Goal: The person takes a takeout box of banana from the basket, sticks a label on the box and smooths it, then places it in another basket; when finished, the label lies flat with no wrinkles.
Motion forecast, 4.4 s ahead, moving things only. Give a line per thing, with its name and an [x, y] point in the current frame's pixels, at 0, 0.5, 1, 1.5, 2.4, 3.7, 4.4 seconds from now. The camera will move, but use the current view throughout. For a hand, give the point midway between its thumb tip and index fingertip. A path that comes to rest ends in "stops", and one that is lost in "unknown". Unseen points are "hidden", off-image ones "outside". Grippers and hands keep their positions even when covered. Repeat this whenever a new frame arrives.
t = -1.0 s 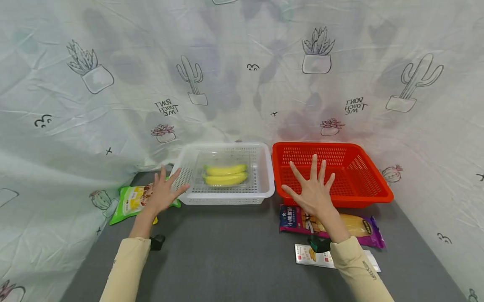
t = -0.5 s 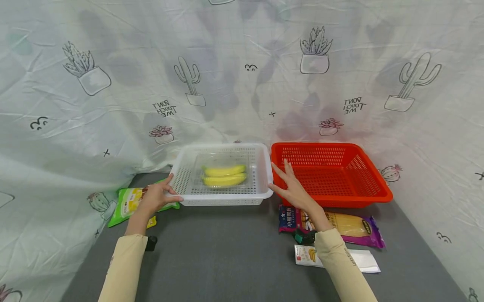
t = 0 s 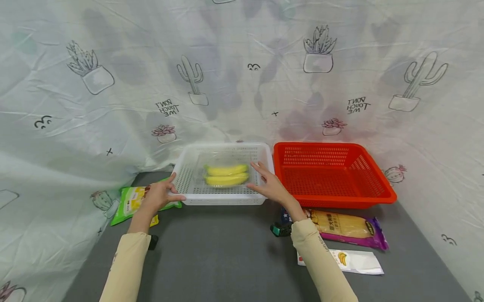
right hand: [247, 174] [240, 171] [237, 172] [238, 173] [235, 173] [238, 171] [240, 170]

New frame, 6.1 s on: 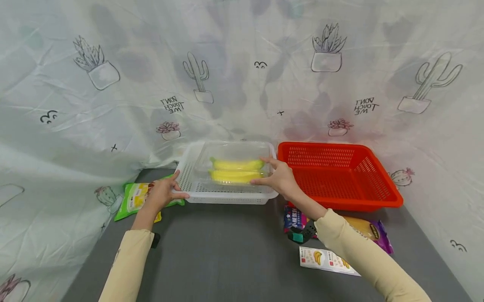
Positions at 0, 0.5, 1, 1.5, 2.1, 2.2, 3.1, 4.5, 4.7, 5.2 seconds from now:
clear plastic takeout box of bananas: [234, 167] [236, 173] [234, 184] [230, 215] [229, 244] [229, 242] [225, 233] stops
left hand: [180, 198] [180, 198] [179, 197] [179, 198] [180, 198] [179, 198] [180, 198] [287, 261] [312, 275] [326, 283]
right hand: [253, 170] [255, 178] [257, 191] [257, 221] [252, 254] [251, 254] [245, 245] [290, 242] [307, 244] [335, 254]

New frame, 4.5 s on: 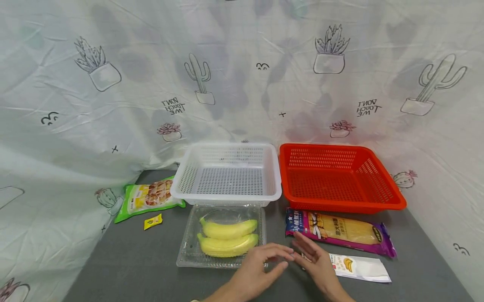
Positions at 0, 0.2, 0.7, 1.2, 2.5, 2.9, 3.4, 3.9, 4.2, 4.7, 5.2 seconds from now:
left hand: [289, 265] [314, 279] [328, 286] stops
right hand: [292, 245] [309, 247] [337, 257] [353, 263] [355, 266] [353, 268] [347, 265] [353, 266] [353, 267] [352, 265] [348, 266]

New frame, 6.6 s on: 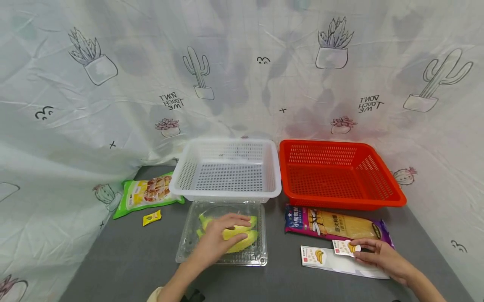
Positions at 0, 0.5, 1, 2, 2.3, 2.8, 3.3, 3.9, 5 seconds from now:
white banana label sticker: [346, 248] [343, 248] [318, 232] [245, 214] [232, 217] [225, 223] stops
left hand: [248, 234] [193, 243] stops
right hand: [352, 251] [348, 251] [325, 231] [245, 211] [230, 214] [221, 220] stops

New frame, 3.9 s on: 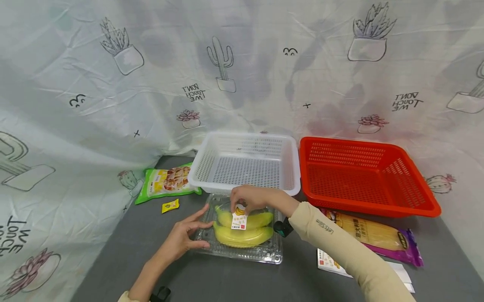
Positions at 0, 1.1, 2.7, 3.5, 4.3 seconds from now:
clear plastic takeout box of bananas: [242, 228] [242, 228] [242, 228] [242, 232] [274, 207]
white banana label sticker: [239, 218] [240, 217] [238, 219] [240, 221] [274, 192]
left hand: [209, 237] [209, 237] [208, 234] [208, 238] [238, 211]

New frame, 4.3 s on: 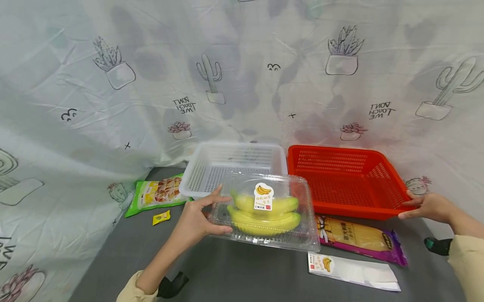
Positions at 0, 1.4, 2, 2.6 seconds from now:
clear plastic takeout box of bananas: [264, 211] [334, 172] [342, 178] [342, 188]
white banana label sticker: [263, 197] [333, 158] [342, 166] [342, 179]
left hand: [229, 216] [309, 171] [325, 174] [325, 186]

